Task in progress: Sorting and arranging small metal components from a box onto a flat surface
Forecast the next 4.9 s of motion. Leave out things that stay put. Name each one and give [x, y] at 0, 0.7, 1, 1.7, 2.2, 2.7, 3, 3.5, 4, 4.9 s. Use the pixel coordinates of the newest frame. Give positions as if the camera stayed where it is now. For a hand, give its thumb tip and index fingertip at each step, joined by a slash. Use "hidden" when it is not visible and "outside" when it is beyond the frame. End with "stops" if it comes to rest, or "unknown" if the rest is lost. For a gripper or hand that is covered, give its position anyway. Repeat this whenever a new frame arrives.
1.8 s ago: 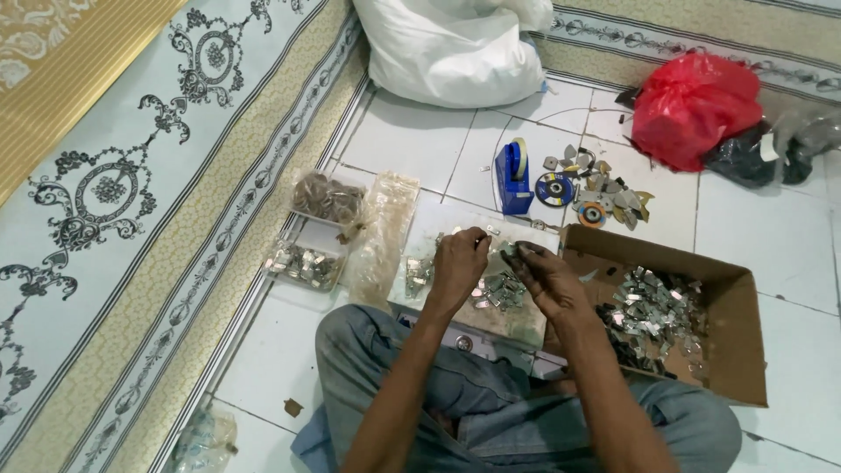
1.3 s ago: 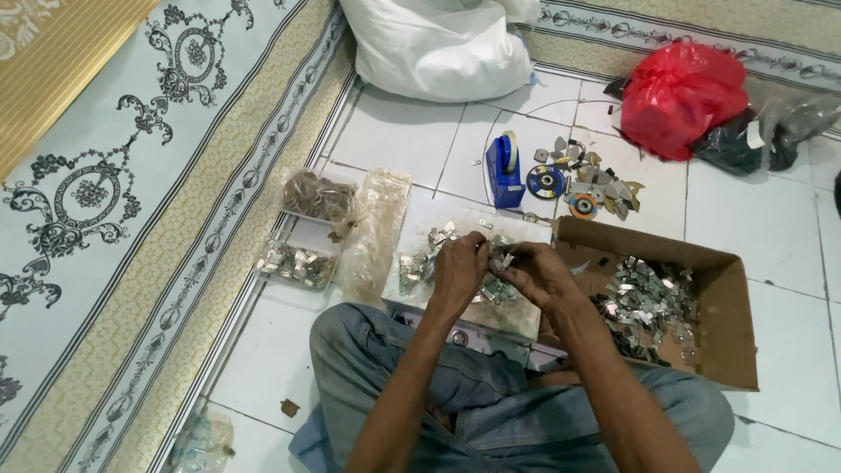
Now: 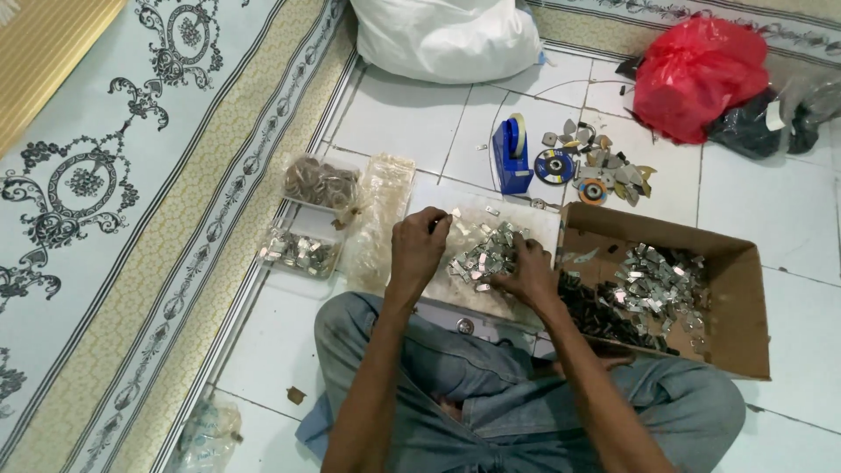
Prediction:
small stack of metal plates: [438, 222] [448, 222] [448, 223] [481, 228] [468, 222] [435, 224] [437, 225] [456, 223] [450, 222] [469, 231]
left hand: [448, 220]/[449, 221] [458, 222]/[460, 224] [459, 223]/[460, 225] [481, 228]/[485, 229] [474, 221]/[476, 223] [444, 222]/[447, 224] [447, 221]/[451, 224] [468, 221]/[468, 222] [462, 223]/[463, 222] [478, 230]/[479, 232]
right hand: [492, 277]/[513, 237] [523, 258]/[519, 246] [521, 252]/[526, 242] [493, 236]/[489, 231] [501, 224]/[506, 208] [492, 269]/[496, 234] [500, 264]/[493, 247] [521, 251]/[527, 240] [519, 255]/[523, 245] [519, 245]/[517, 247]

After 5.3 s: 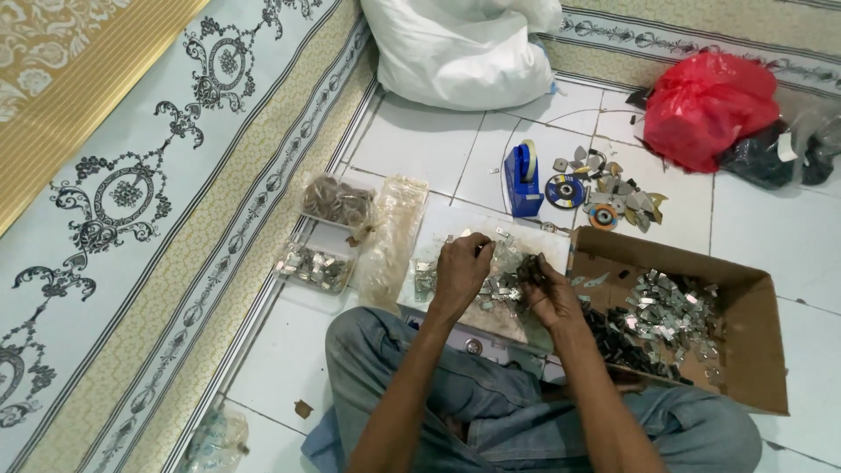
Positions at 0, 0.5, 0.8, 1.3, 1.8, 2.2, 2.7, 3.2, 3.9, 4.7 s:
small stack of metal plates: [482, 246] [502, 248] [506, 253] [499, 248] [447, 223] [451, 229] [461, 230] [465, 231] [494, 236] [498, 240]
left hand: [491, 246]/[493, 247] [504, 250]/[505, 252] [507, 253]/[508, 256] [503, 246]/[503, 249] [460, 223]/[460, 226] [464, 228]/[464, 230] [474, 230]/[474, 232] [475, 231]/[476, 231] [494, 234]/[498, 235] [498, 244]/[499, 244]
right hand: [543, 260]/[541, 264] [529, 252]/[524, 257] [532, 254]/[524, 256] [511, 262]/[508, 247] [519, 311]/[539, 282] [495, 282]/[507, 259] [525, 284]/[523, 272] [526, 277]/[530, 272] [508, 248]/[511, 237] [512, 249]/[510, 233]

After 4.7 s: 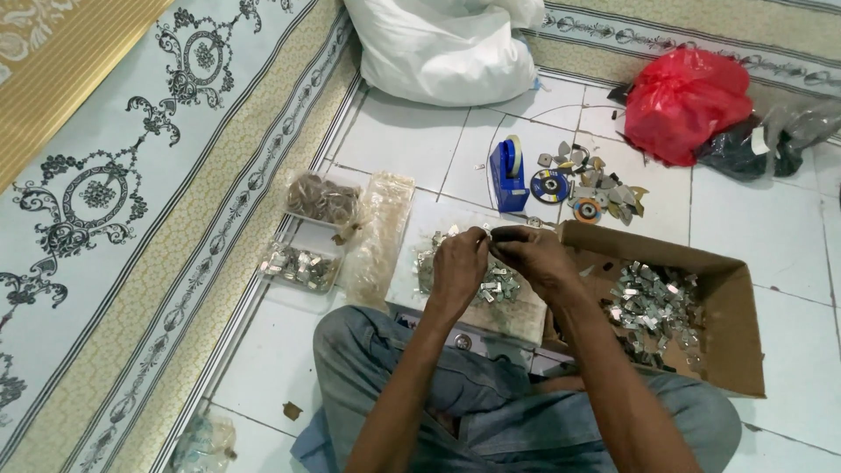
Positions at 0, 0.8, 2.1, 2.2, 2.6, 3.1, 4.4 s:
small stack of metal plates: [484, 238] [437, 226] [445, 227] [445, 229] [449, 232] [455, 233] [484, 242]
left hand: [484, 242]/[485, 243] [447, 224]/[449, 223] [453, 227]/[455, 229] [453, 228]/[455, 230] [458, 233]/[459, 233] [462, 233]/[464, 234] [486, 242]/[488, 243]
right hand: [498, 247]/[495, 231] [508, 228]/[504, 221] [492, 273]/[481, 262] [490, 271]/[484, 261] [502, 265]/[502, 254] [514, 259]/[518, 251] [498, 241]/[496, 229]

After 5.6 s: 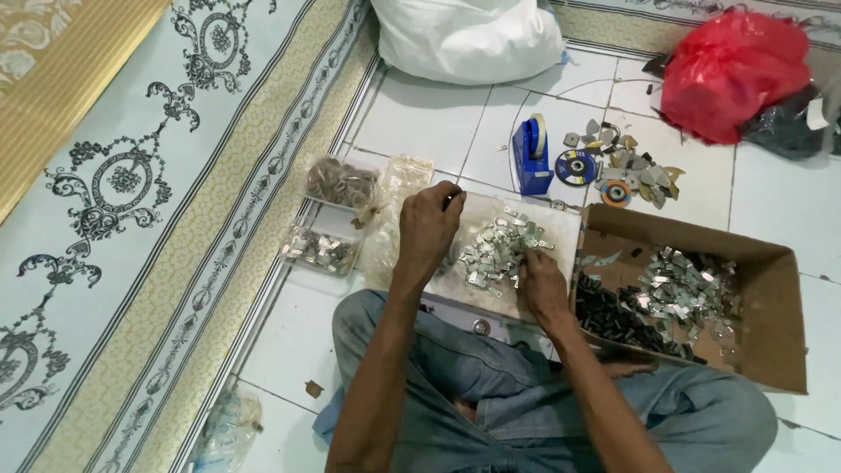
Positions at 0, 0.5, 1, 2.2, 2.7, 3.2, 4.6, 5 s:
small stack of metal plates: [452, 198] [461, 210] [478, 220] [516, 248] [488, 222] [446, 216] [467, 215] [466, 218]
left hand: [463, 197]/[465, 198] [469, 209]/[470, 209] [488, 218]/[490, 219] [519, 251]/[520, 247] [494, 220]/[497, 219] [455, 213]/[459, 213] [476, 215]/[478, 214] [476, 217]/[478, 216]
right hand: [524, 267]/[524, 251] [544, 247]/[540, 244] [562, 238]/[546, 236] [546, 239]/[541, 244] [546, 239]/[543, 233] [498, 231]/[504, 213] [542, 240]/[541, 230] [540, 237]/[529, 239]

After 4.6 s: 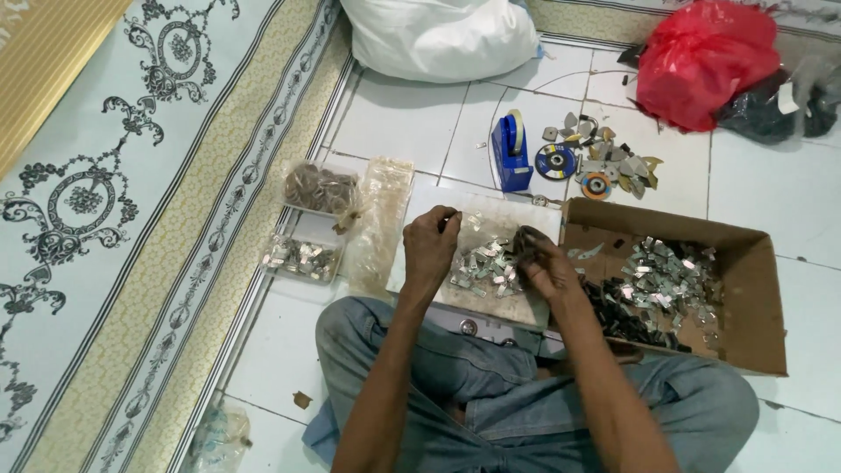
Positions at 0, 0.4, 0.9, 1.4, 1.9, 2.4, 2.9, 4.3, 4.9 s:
small stack of metal plates: [448, 218] [447, 221] [455, 222] [476, 226] [493, 241] [493, 239] [485, 232] [441, 216] [446, 213]
left hand: [458, 218]/[459, 217] [458, 220]/[460, 219] [465, 222]/[468, 221] [479, 225]/[482, 223] [494, 241]/[497, 237] [494, 239]/[496, 236] [489, 233]/[490, 232] [450, 213]/[452, 215] [454, 212]/[453, 213]
right hand: [527, 238]/[526, 227] [526, 235]/[515, 237] [533, 239]/[527, 240] [547, 236]/[539, 233] [525, 240]/[516, 240] [518, 240]/[509, 233] [512, 231]/[508, 227] [491, 272]/[498, 234] [523, 251]/[516, 234]

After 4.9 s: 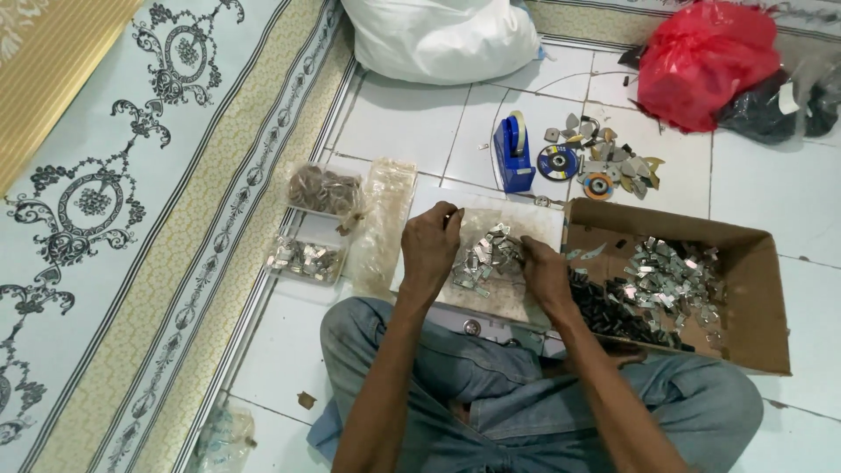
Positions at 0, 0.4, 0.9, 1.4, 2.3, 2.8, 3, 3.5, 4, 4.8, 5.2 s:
small stack of metal plates: [451, 215] [452, 221] [464, 227] [480, 227] [478, 229] [439, 209] [439, 211] [448, 217] [460, 222] stops
left hand: [459, 214]/[458, 216] [457, 225]/[455, 225] [469, 232]/[465, 232] [482, 226]/[483, 233] [480, 227]/[481, 230] [448, 205]/[450, 209] [448, 208]/[451, 213] [457, 216]/[459, 218] [469, 222]/[469, 224] stops
right hand: [528, 254]/[520, 237] [526, 247]/[530, 235] [533, 247]/[532, 248] [527, 241]/[523, 237] [521, 238]/[506, 236] [473, 298]/[474, 270] [483, 270]/[483, 254] [485, 272]/[489, 240] [513, 257]/[512, 245] [527, 243]/[525, 244] [533, 243]/[524, 240]

